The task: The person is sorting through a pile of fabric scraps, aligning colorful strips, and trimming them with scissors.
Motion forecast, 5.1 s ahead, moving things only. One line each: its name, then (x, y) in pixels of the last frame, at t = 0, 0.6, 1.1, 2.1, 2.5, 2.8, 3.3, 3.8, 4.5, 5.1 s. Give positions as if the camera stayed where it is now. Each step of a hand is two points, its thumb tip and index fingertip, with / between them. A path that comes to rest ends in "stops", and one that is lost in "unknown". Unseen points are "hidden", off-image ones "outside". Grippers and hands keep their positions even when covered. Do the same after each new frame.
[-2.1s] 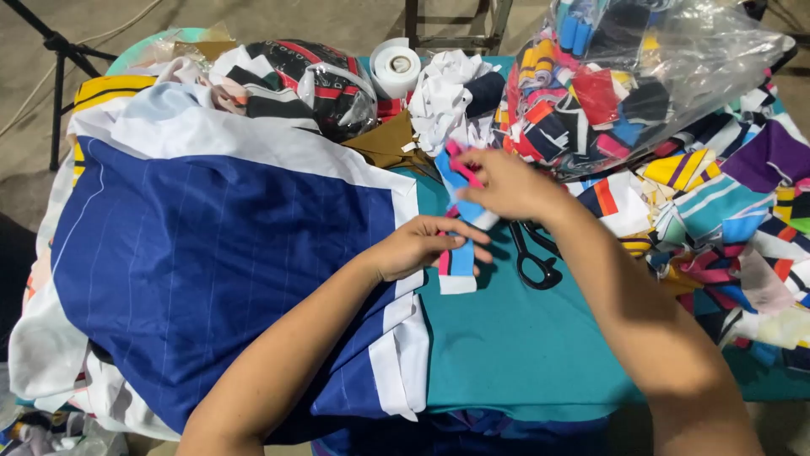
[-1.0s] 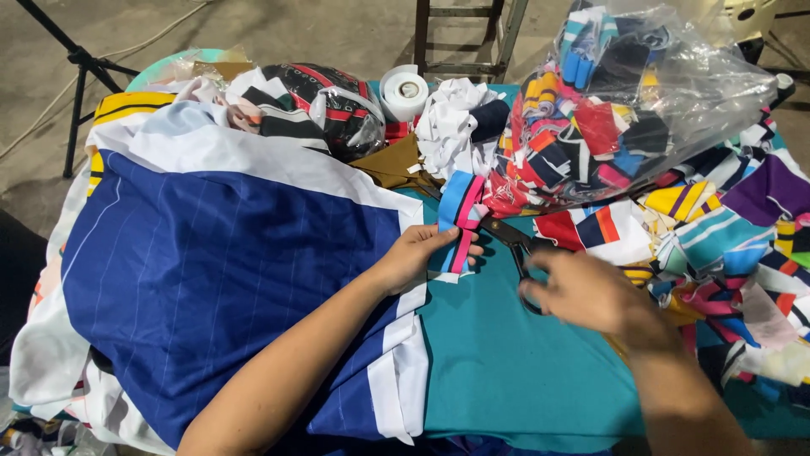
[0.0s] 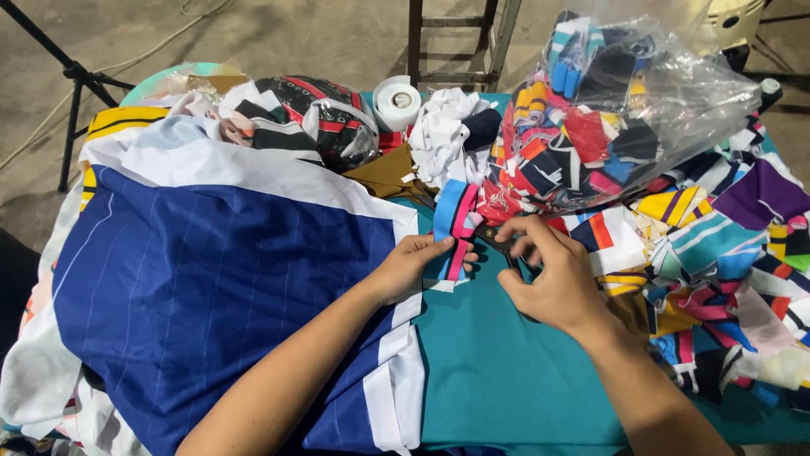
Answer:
blue, black and pink striped fabric strip: (453, 231) (453, 233) (459, 231) (462, 234) (457, 232) (457, 240) (453, 250) (452, 234) (567, 211) (528, 238)
left hand: (468, 234)/(468, 260) (454, 226)/(458, 254) (457, 229)/(459, 258) (451, 238)/(467, 252) (446, 239)/(460, 247) (444, 233)/(463, 234) (439, 220)/(442, 220) (413, 224)/(412, 194) (449, 258)/(453, 242) (469, 234)/(466, 215)
right hand: (513, 272)/(496, 235) (468, 261)/(486, 262) (469, 261)/(475, 261) (466, 261)/(475, 267) (461, 261)/(465, 265) (456, 268)/(463, 275) (464, 278)/(463, 283) (495, 245)/(488, 242) (573, 228)/(573, 194) (544, 244)/(519, 218)

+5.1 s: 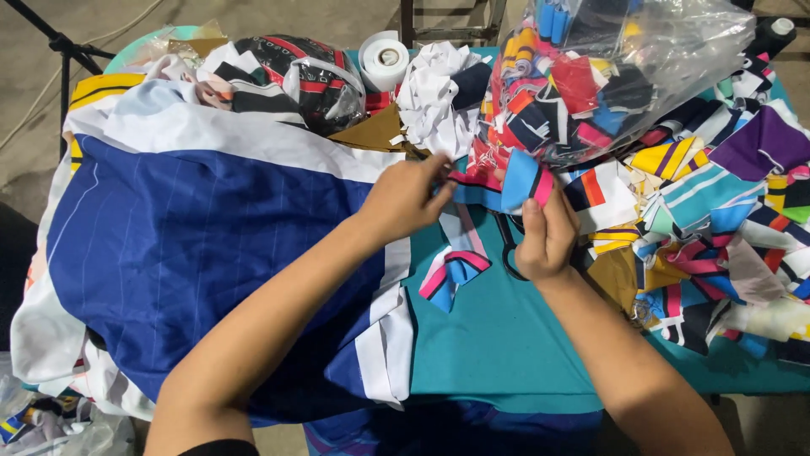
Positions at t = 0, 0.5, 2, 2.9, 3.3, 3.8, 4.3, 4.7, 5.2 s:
blue, black and pink striped fabric strip: (513, 190) (501, 217) (422, 202) (445, 232) (456, 236) (460, 239) (456, 215) (483, 207) (483, 200)
left hand: (455, 190)/(453, 171) (500, 221)/(512, 207) (379, 132)/(372, 119) (432, 177)/(413, 193) (442, 186)/(430, 197) (451, 197)/(458, 194) (436, 182)/(432, 166) (420, 155)/(418, 171) (474, 225)/(473, 192)
right hand: (524, 192)/(501, 168) (527, 228)/(512, 223) (498, 252)/(487, 237) (453, 280)/(458, 216) (505, 223)/(506, 161) (497, 197)/(496, 151) (454, 235)/(459, 246) (496, 190)/(485, 200) (497, 180)/(487, 155)

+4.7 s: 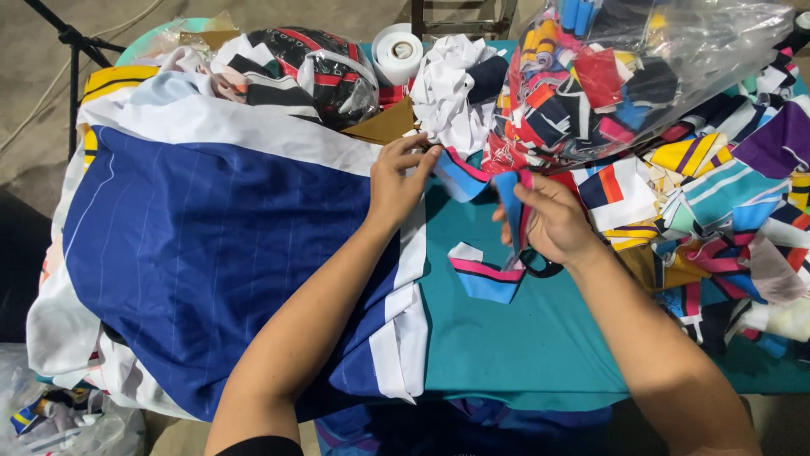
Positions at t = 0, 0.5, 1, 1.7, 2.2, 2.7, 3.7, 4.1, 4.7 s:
blue, black and pink striped fabric strip: (504, 203) (504, 196) (477, 209) (466, 208) (447, 198) (467, 205) (464, 207) (474, 216) (473, 215)
left hand: (440, 150)/(436, 166) (494, 221)/(493, 188) (479, 186)/(470, 204) (451, 161)/(455, 162) (432, 151)/(437, 157) (467, 184)/(476, 184) (438, 157)/(444, 158) (459, 173)/(459, 187) (463, 180)/(459, 196)
right hand: (518, 186)/(506, 196) (520, 176)/(509, 150) (508, 180)/(497, 186) (468, 217)/(473, 216) (471, 234)/(467, 195) (457, 233)/(463, 187) (493, 242)/(479, 217) (505, 224)/(516, 237) (521, 202)/(495, 209)

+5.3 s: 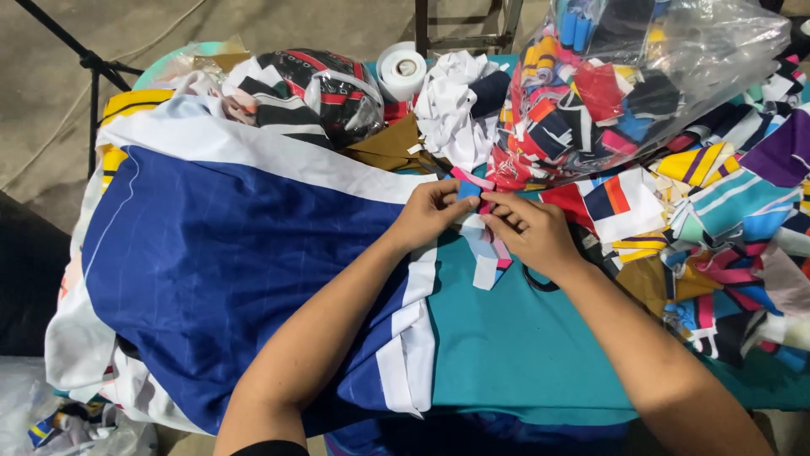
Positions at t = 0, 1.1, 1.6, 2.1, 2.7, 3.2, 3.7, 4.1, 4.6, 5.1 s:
blue, black and pink striped fabric strip: (478, 222) (481, 225) (479, 223) (478, 219) (474, 213) (472, 219) (470, 200) (473, 201) (474, 194) (468, 193)
left hand: (477, 201)/(460, 214) (480, 228)/(481, 193) (466, 217)/(490, 227) (455, 197)/(467, 186) (455, 191)/(461, 160) (451, 194)/(458, 177) (455, 191)/(444, 162) (510, 233)/(496, 203) (489, 219)/(487, 212) (481, 235)/(492, 227)
right hand: (490, 217)/(484, 199) (506, 194)/(501, 194) (505, 193)/(503, 191) (498, 201)/(515, 168) (487, 235)/(480, 212) (485, 254)/(478, 246) (497, 214)/(501, 197) (497, 209)/(502, 195) (502, 215)/(498, 197) (516, 207)/(503, 199)

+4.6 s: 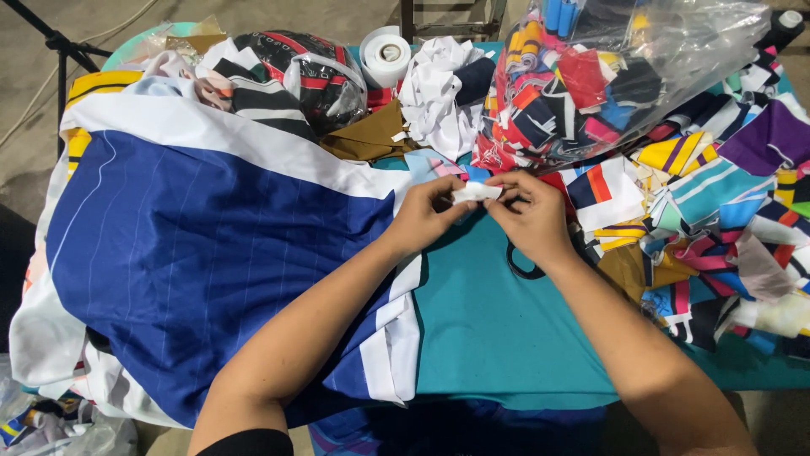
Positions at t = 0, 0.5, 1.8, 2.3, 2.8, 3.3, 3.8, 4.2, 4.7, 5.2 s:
blue, black and pink striped fabric strip: (461, 180) (454, 179) (451, 179) (451, 180) (454, 183) (450, 183) (487, 202) (457, 208) stops
left hand: (475, 205)/(473, 197) (468, 222)/(479, 213) (468, 206)/(467, 198) (467, 198)/(463, 195) (469, 198)/(464, 184) (469, 195)/(471, 188) (485, 202)/(493, 187) (433, 201)/(438, 203) (444, 211)/(450, 212) (466, 257)/(475, 253)
right hand: (488, 201)/(484, 182) (502, 192)/(489, 184) (485, 197)/(481, 191) (488, 192)/(486, 182) (485, 200)/(477, 190) (478, 198)/(469, 191) (466, 202)/(470, 197) (562, 233)/(581, 205) (551, 310)/(532, 257) (574, 240)/(583, 208)

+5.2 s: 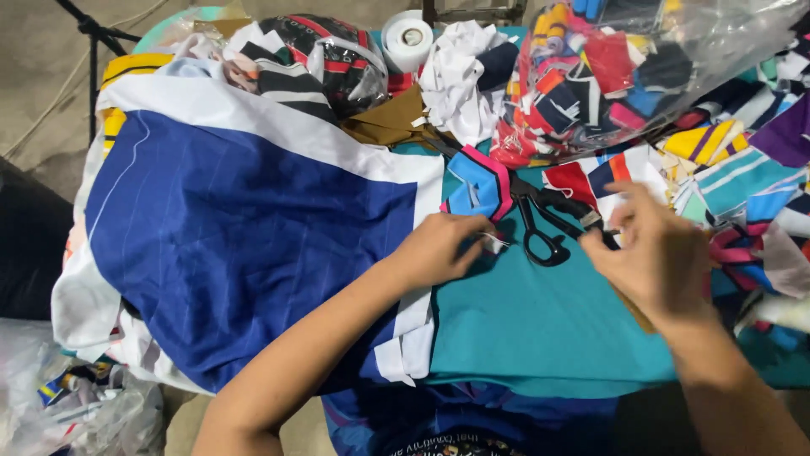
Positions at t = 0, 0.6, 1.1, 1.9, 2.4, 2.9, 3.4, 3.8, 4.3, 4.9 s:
blue, black and pink striped fabric strip: (478, 190) (491, 189) (470, 163) (456, 194) (450, 199) (442, 200) (433, 201) (433, 195) (437, 172) (461, 184)
left hand: (483, 242)/(493, 238) (544, 237)/(565, 233) (403, 68)/(406, 53) (359, 121)/(363, 114) (343, 113)/(347, 104) (333, 109)/(337, 101) (333, 111)/(337, 105) (331, 109)/(334, 101) (327, 109)/(330, 99) (324, 105)/(328, 107)
right hand: (596, 227)/(608, 194) (562, 257)/(546, 160) (499, 235)/(495, 246) (496, 222)/(483, 214) (491, 216)/(482, 215) (494, 224)/(487, 213) (476, 252)/(477, 240) (490, 239)/(493, 228) (525, 213)/(531, 202) (583, 264)/(583, 276)

